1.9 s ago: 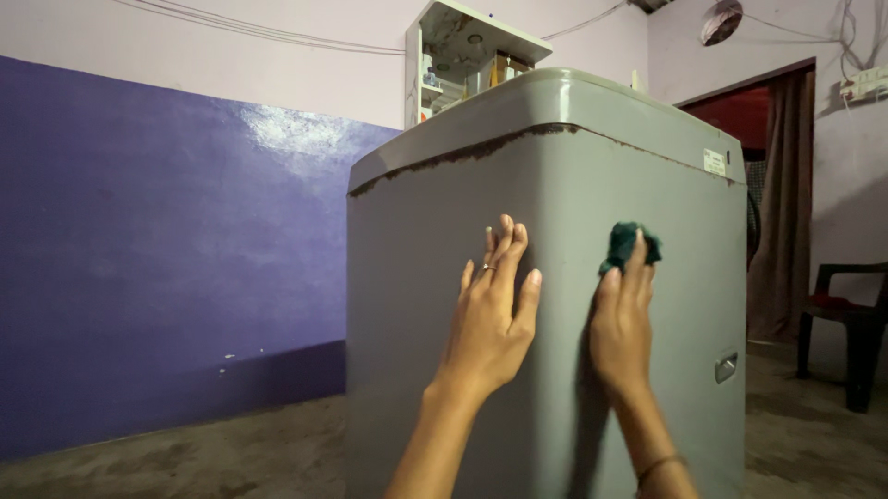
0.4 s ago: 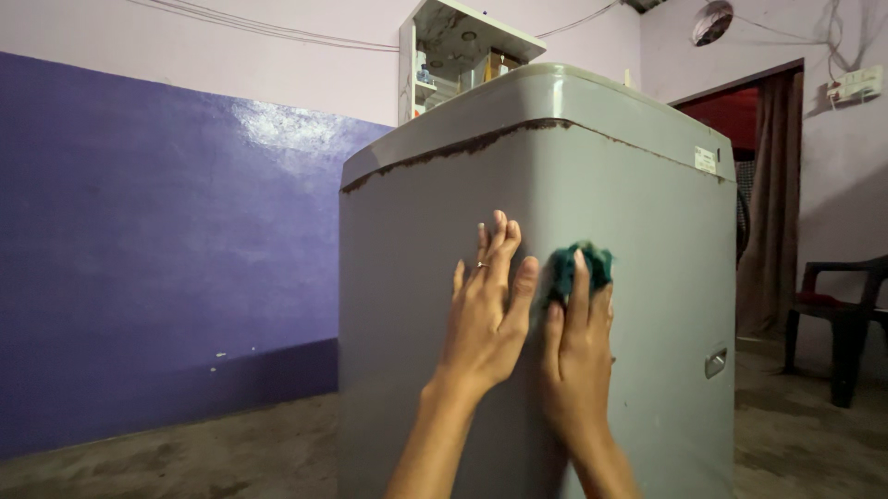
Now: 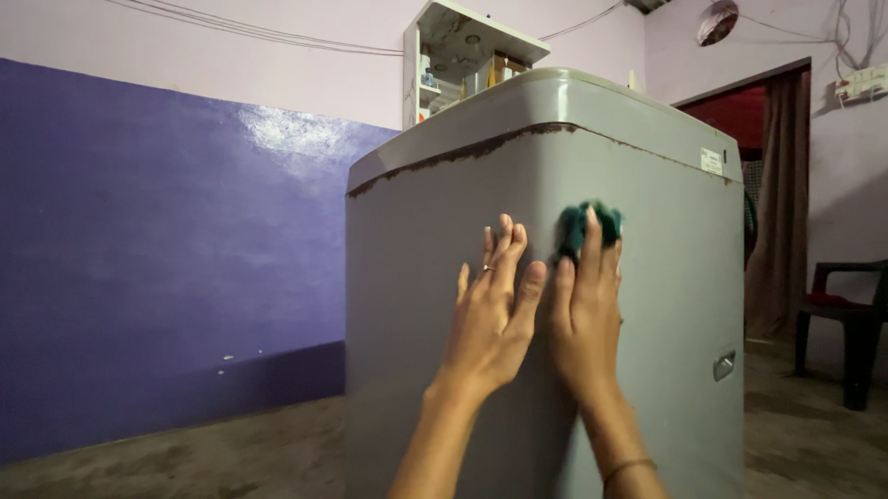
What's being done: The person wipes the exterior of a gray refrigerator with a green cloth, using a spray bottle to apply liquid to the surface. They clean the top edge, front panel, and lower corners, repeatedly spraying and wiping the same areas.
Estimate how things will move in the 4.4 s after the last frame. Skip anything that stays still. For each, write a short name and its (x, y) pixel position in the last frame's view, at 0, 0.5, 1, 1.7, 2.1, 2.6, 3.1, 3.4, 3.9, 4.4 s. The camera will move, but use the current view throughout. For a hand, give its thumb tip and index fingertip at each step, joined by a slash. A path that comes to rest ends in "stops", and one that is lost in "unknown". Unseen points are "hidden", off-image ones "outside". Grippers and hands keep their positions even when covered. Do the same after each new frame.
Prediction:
small dark green cloth: (587, 230) (621, 235) (637, 294) (640, 252) (635, 300) (628, 334) (631, 314) (575, 328) (579, 367) (605, 348)
left hand: (540, 268)/(517, 226) (541, 269)/(515, 225) (537, 274)/(509, 227) (545, 274)/(514, 226) (547, 279)/(510, 226) (551, 283)/(516, 229) (553, 285)/(514, 231) (552, 288)/(514, 231) (544, 292)/(514, 234) (546, 299)/(516, 239)
right hand: (565, 262)/(594, 215) (603, 258)/(628, 222) (619, 310)/(643, 280) (627, 273)/(647, 237) (621, 327)/(644, 290) (609, 364)/(634, 325) (613, 337)/(638, 301) (557, 366)/(579, 315) (559, 398)/(587, 351) (586, 378)/(619, 341)

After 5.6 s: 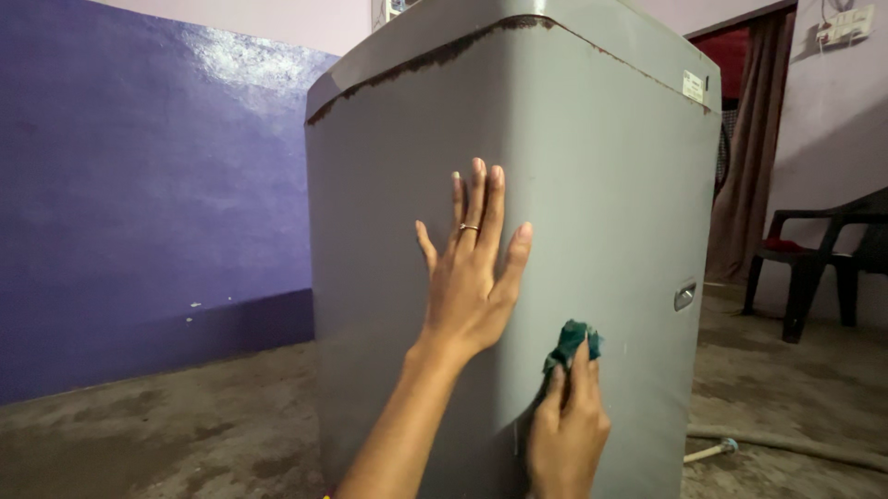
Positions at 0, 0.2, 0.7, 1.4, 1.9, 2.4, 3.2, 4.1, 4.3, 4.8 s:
small dark green cloth: (573, 347) (608, 316) (609, 312) (597, 339) (591, 336) (590, 314) (588, 252) (566, 317) (594, 307) (584, 379)
left hand: (526, 234)/(494, 169) (527, 235)/(493, 171) (531, 237)/(495, 172) (535, 244)/(492, 173) (538, 244)/(494, 173) (538, 245)/(493, 175) (545, 246)/(498, 175) (549, 249)/(498, 178) (547, 246)/(496, 174) (531, 257)/(486, 195)
right hand: (561, 369)/(584, 337) (597, 332)/(615, 309) (595, 326)/(614, 303) (581, 356)/(608, 334) (573, 366)/(603, 332) (570, 340)/(600, 303) (570, 286)/(596, 238) (550, 349)/(579, 304) (577, 334)/(604, 292) (565, 411)/(596, 369)

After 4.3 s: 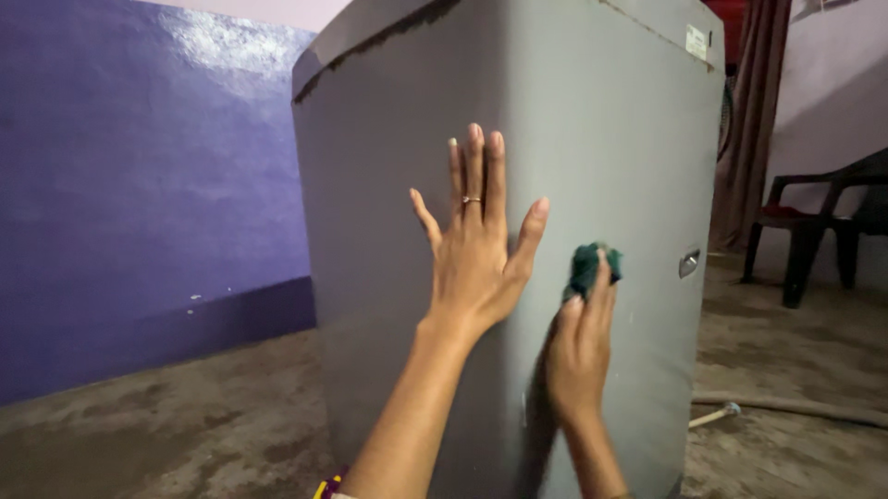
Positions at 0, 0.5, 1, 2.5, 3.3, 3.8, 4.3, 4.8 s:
small dark green cloth: (592, 270) (583, 342) (582, 405) outside outside outside outside outside
clear spray bottle with yellow and purple trigger: (327, 489) (327, 489) (327, 489) outside outside outside outside outside
left hand: (544, 207)/(491, 134) (529, 220)/(481, 156) (504, 394)/(463, 328) outside outside outside outside outside
right hand: (575, 298)/(603, 256) (564, 374)/(595, 333) (562, 433)/(594, 394) outside outside outside outside outside

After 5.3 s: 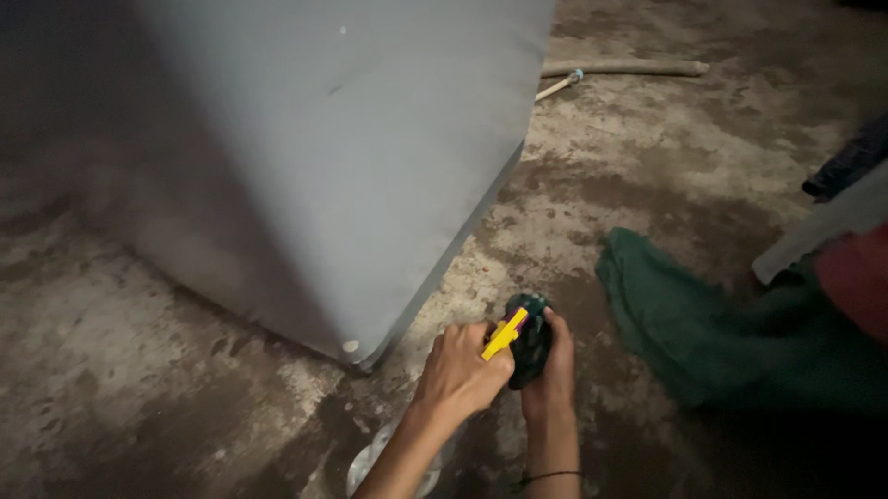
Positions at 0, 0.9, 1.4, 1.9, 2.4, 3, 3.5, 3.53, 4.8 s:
small dark green cloth: (529, 337) (510, 313) (474, 302) (440, 326) (415, 358) (408, 309) (404, 314) (411, 307) (414, 313)
clear spray bottle with yellow and purple trigger: (437, 413) (418, 412) (299, 435) (65, 431) (46, 432) stops
left hand: (499, 350)/(494, 341) (494, 351)/(491, 345) (341, 355)/(341, 316) (80, 344)/(15, 354) (321, 332)/(281, 334) (335, 350)/(317, 340) (342, 355)/(333, 348) (345, 357)/(340, 353) (360, 394)/(373, 331)
right hand: (550, 313)/(528, 309) (534, 296)/(514, 300) (502, 272)/(482, 267) (463, 299)/(446, 299) (433, 348)/(419, 344) (406, 309)/(417, 294) (401, 315)/(417, 293) (404, 309)/(420, 286) (400, 332)/(415, 306)

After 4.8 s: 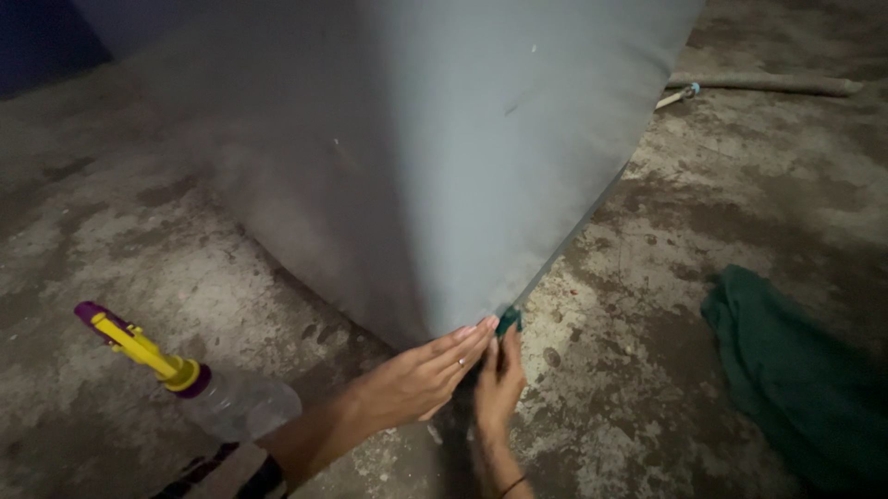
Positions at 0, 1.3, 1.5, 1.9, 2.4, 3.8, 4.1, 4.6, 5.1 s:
small dark green cloth: (508, 324) (522, 301) (522, 302) (523, 305) (522, 309) (534, 295) (531, 296) (527, 298) (522, 299)
left hand: (455, 398)/(474, 338) (481, 355)/(503, 319) (482, 347)/(499, 320) (485, 359)/(506, 317) (491, 337)/(517, 309) (512, 353)/(538, 316) (513, 360)/(538, 312) (516, 354)/(537, 306) (495, 357)/(519, 327)
right hand: (494, 342)/(509, 317) (506, 319)/(525, 297) (480, 352)/(508, 325) (511, 322)/(528, 298) (511, 324)/(518, 307) (519, 317)/(537, 293) (469, 357)/(503, 335) (472, 355)/(489, 335) (504, 326)/(522, 301)

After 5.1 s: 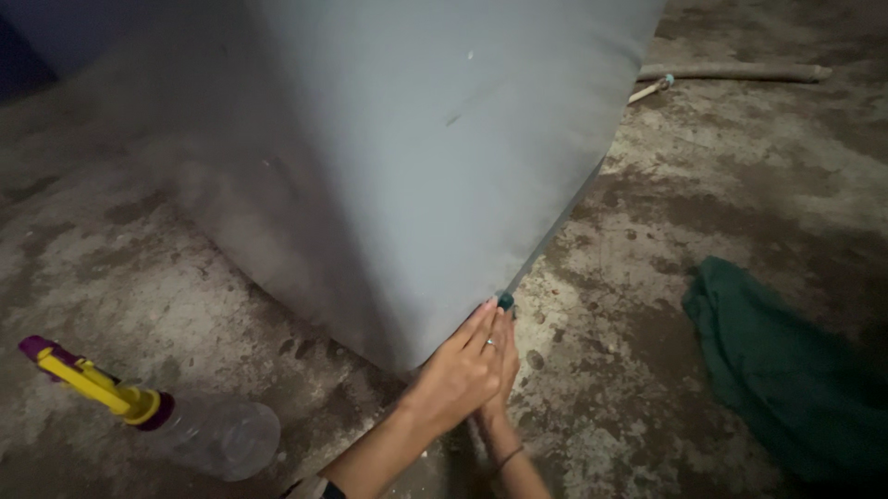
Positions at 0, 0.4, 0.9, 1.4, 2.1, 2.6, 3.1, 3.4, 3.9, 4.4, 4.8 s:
small dark green cloth: (505, 301) (512, 308) (514, 308) (501, 314) (509, 300) (509, 292) (506, 278) (501, 268) (504, 300) (495, 275) (509, 256)
left hand: (478, 361)/(502, 330) (475, 378)/(489, 351) (476, 383)/(484, 359) (475, 384)/(478, 366) (479, 377)/(491, 361) (505, 358)/(506, 345) (499, 329)/(504, 302) (495, 322)/(503, 295) (485, 315)/(489, 297) (475, 324)/(490, 300) (481, 321)/(501, 296)
right hand: (487, 329)/(505, 302) (516, 299)/(529, 286) (513, 308)/(529, 298) (496, 318)/(511, 306) (515, 287)/(520, 284) (508, 306)/(515, 289) (492, 298)/(499, 303) (484, 291)/(492, 288) (462, 320)/(491, 306) (475, 299)/(502, 276) (501, 280)/(520, 261)

